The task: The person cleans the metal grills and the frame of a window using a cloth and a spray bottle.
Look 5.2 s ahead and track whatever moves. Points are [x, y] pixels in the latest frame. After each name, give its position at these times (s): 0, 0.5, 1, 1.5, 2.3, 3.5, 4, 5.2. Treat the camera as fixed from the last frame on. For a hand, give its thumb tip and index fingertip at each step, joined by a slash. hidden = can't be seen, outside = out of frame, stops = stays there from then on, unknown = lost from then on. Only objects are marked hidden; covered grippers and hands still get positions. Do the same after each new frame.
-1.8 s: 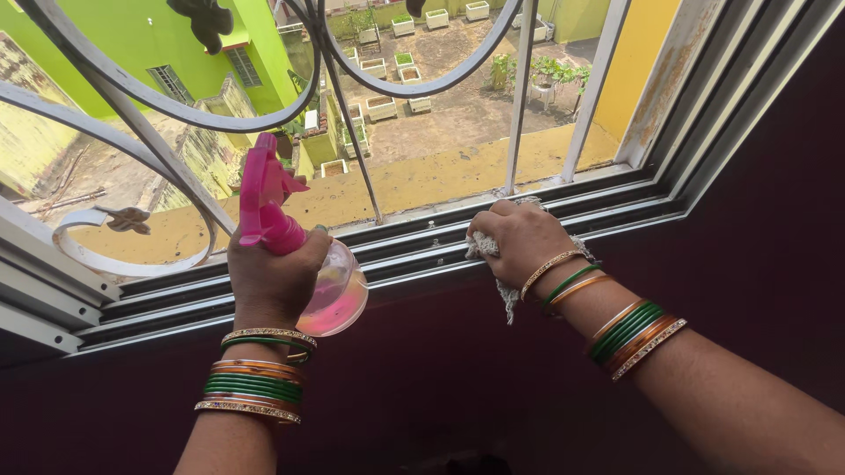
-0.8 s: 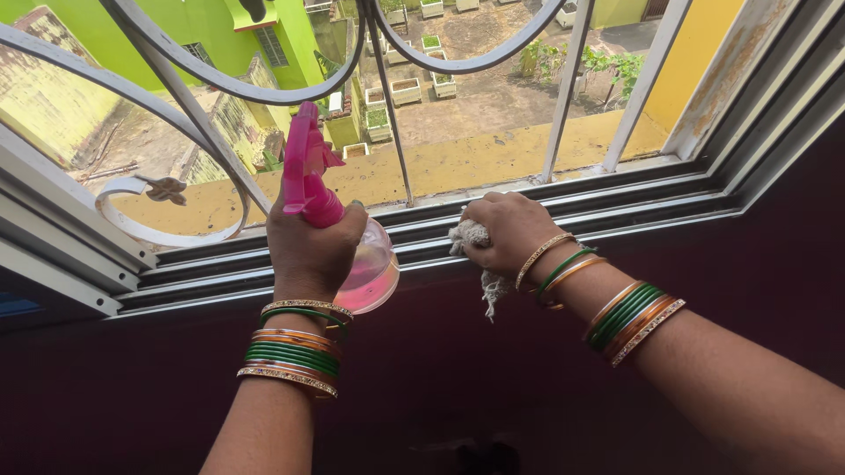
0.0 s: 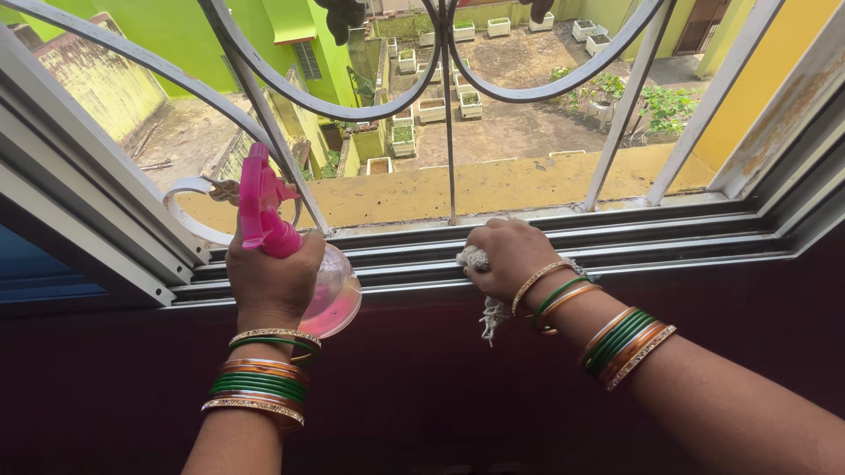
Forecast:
pink and clear spray bottle: [296, 255] [262, 263] [231, 268] [207, 270] [181, 276] [143, 290] [156, 351] [150, 410]
frayed grey-white cloth: [486, 268] [473, 268] [432, 273] [359, 282] [341, 283] [273, 290] [263, 294] [213, 292]
left hand: [314, 233]/[281, 193] [279, 241]/[249, 215] [248, 245]/[219, 221] [225, 246]/[186, 214] [201, 258]/[170, 223] [164, 268]/[122, 230] [173, 331]/[125, 287] [187, 370]/[168, 346]
right hand: [467, 270]/[475, 252] [464, 276]/[461, 250] [425, 286]/[417, 258] [359, 295]/[344, 269] [346, 298]/[315, 281] [272, 301]/[248, 284] [271, 308]/[244, 296] [212, 298]/[197, 285]

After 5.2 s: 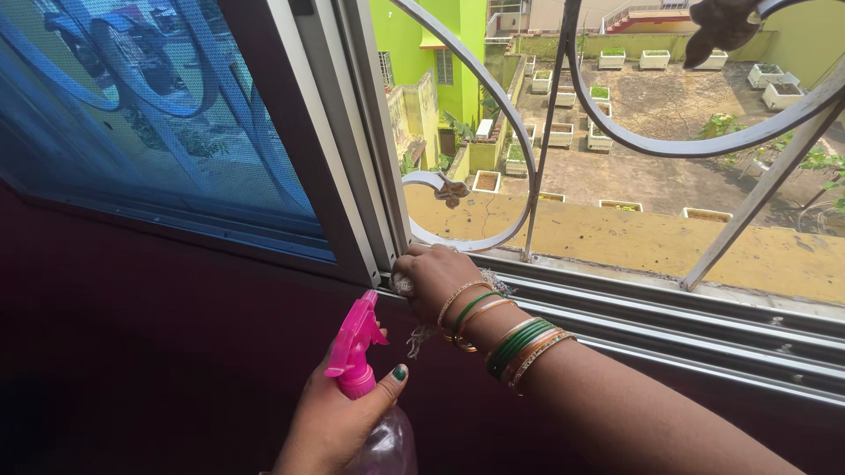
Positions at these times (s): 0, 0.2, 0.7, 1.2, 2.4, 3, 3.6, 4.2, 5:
pink and clear spray bottle: [363, 396] [370, 397] [342, 386] [353, 374] [364, 412] [359, 421] [388, 421] [444, 446] outside
frayed grey-white cloth: [416, 290] [424, 292] [432, 298] [447, 314] [458, 318] [442, 313] [493, 330] [545, 347] [560, 346]
left hand: [405, 370]/[381, 335] [411, 374]/[387, 336] [382, 365]/[355, 315] [394, 348]/[359, 310] [409, 371]/[375, 322] [405, 378]/[373, 337] [436, 387]/[401, 335] [500, 417]/[460, 369] [548, 441]/[489, 385]
right hand: [415, 296]/[403, 279] [423, 306]/[411, 281] [400, 332]/[377, 304] [424, 328]/[413, 305] [430, 328]/[421, 307] [400, 323]/[404, 307] [473, 340]/[459, 310] [529, 359]/[512, 336] [535, 356]/[526, 332]

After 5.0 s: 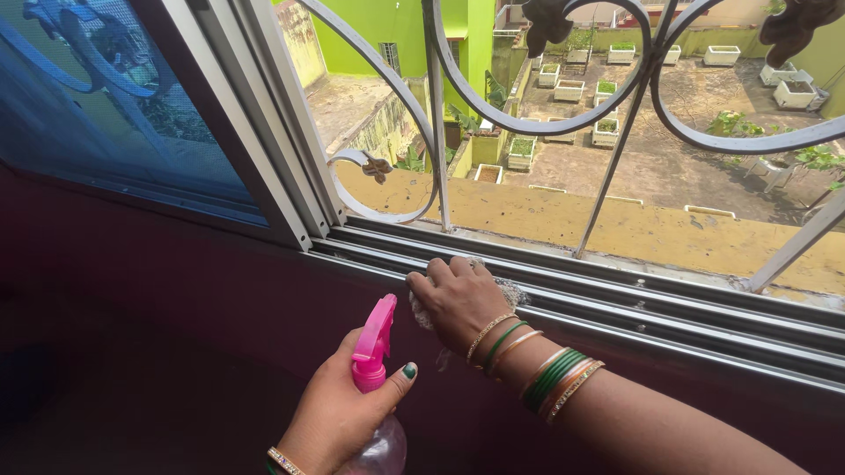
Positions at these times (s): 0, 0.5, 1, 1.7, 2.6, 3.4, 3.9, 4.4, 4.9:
pink and clear spray bottle: [370, 395] [320, 389] [304, 363] [268, 348] [335, 349] [430, 335] [458, 330] [476, 345] [438, 307]
frayed grey-white cloth: [452, 298] [444, 299] [406, 287] [348, 272] [395, 285] [511, 315] [554, 326] [588, 331] [653, 353]
left hand: [414, 367]/[383, 327] [357, 367]/[335, 334] [341, 347]/[326, 310] [305, 331]/[292, 294] [374, 334]/[361, 293] [470, 331]/[441, 289] [495, 336]/[468, 278] [503, 347]/[480, 291] [458, 333]/[440, 290]
right hand: [430, 306]/[423, 285] [419, 309]/[410, 283] [390, 299]/[380, 272] [328, 280]/[320, 254] [382, 294]/[373, 267] [497, 322]/[494, 299] [544, 330]/[535, 303] [566, 325]/[566, 316] [642, 361]/[625, 334]

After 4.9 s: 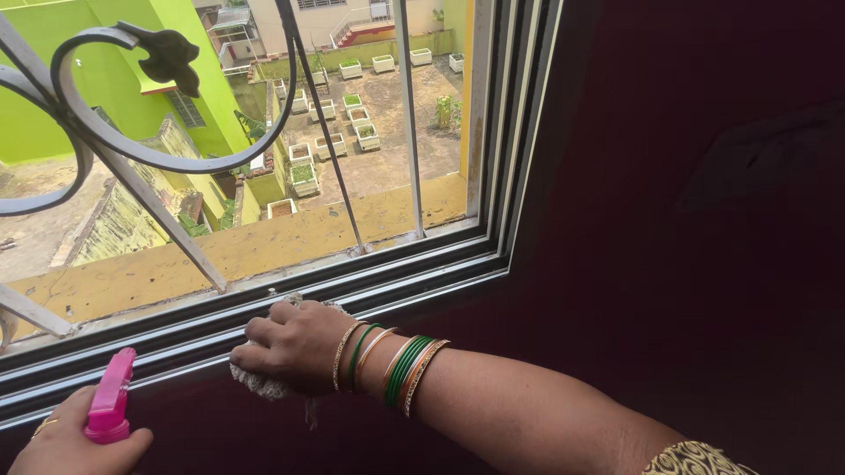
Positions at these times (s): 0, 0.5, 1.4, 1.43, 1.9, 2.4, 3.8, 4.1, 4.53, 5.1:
pink and clear spray bottle: [108, 422] [124, 439] [123, 462] [122, 463] [121, 460] [138, 456] [279, 407] [280, 410] [282, 411] [352, 388]
frayed grey-white cloth: [275, 356] [232, 369] [298, 351] [304, 349] [225, 368] [294, 349] [384, 317] [427, 308] [409, 310] [472, 292]
left hand: [146, 435]/[111, 400] [149, 432]/[114, 398] [146, 434]/[113, 399] [145, 434]/[112, 398] [141, 434]/[108, 393] [161, 425]/[127, 379] [297, 392]/[268, 336] [298, 393]/[271, 336] [298, 397]/[271, 338] [373, 385]/[354, 321]
right hand: [268, 368]/[238, 355] [212, 379]/[202, 372] [277, 367]/[257, 356] [282, 365]/[261, 354] [189, 388]/[177, 380] [270, 371]/[253, 356] [358, 341]/[344, 327] [410, 336]/[395, 323] [391, 334]/[371, 323] [458, 320]/[443, 304]

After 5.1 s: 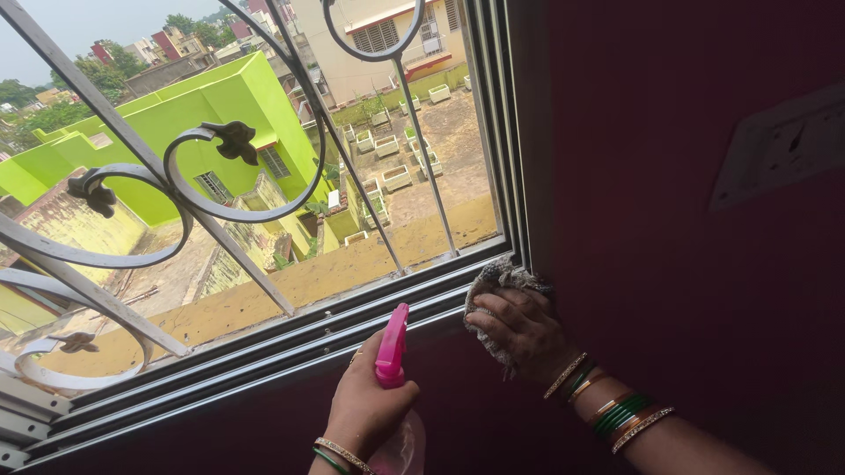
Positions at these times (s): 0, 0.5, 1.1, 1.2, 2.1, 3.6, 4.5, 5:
pink and clear spray bottle: [393, 393] [471, 356] [472, 361] [471, 361] [470, 343] [487, 258] [467, 197] [441, 151]
frayed grey-white cloth: [499, 303] [540, 314] [548, 307] [549, 286] [552, 279] [555, 187] [547, 146] [540, 76]
left hand: [410, 390]/[394, 334] [488, 353]/[479, 304] [490, 355]/[477, 298] [490, 356]/[477, 296] [489, 358]/[477, 296] [528, 269]/[505, 198] [528, 187]/[482, 128] [501, 153]/[456, 95]
right hand: [489, 331]/[471, 315] [532, 326]/[517, 309] [542, 303]/[529, 282] [543, 301]/[534, 265] [542, 282]/[527, 263] [543, 196]/[538, 155] [518, 161]/[514, 125] [519, 121]/[514, 67]

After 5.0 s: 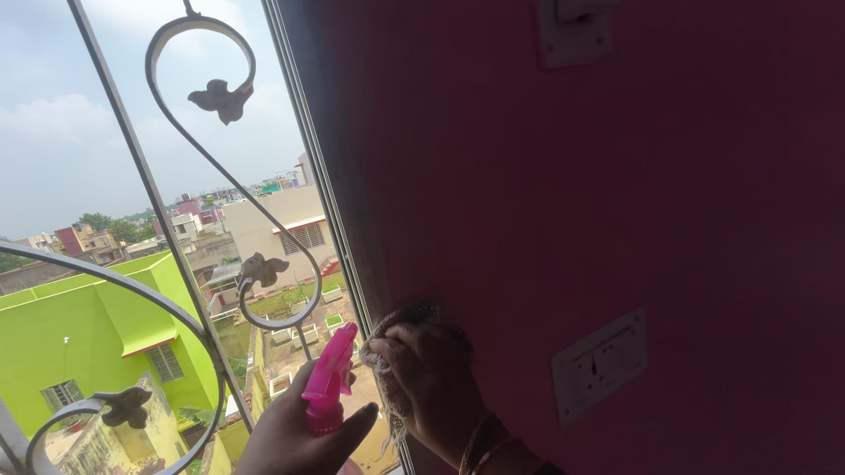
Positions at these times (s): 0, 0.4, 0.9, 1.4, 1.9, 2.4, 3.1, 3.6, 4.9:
pink and clear spray bottle: [327, 409] [331, 406] [322, 448] [346, 467] [327, 428] [297, 342] [255, 279] [268, 236] [228, 135]
frayed grey-white cloth: [396, 354] [387, 332] [392, 407] [410, 427] [383, 372] [357, 268] [321, 177] [329, 154] [310, 43]
left hand: [375, 410]/[342, 356] [375, 397]/[343, 340] [365, 431]/[336, 382] [391, 461]/[367, 403] [377, 423]/[344, 359] [356, 330]/[327, 282] [312, 219]/[297, 214] [322, 183]/[308, 174] [288, 96]/[276, 110]
right hand: [386, 385]/[376, 351] [375, 353]/[365, 318] [377, 436]/[360, 406] [398, 452]/[381, 417] [371, 401]/[359, 368] [351, 298]/[340, 252] [324, 218]/[308, 167] [320, 193]/[301, 138] [276, 55]/[277, 33]

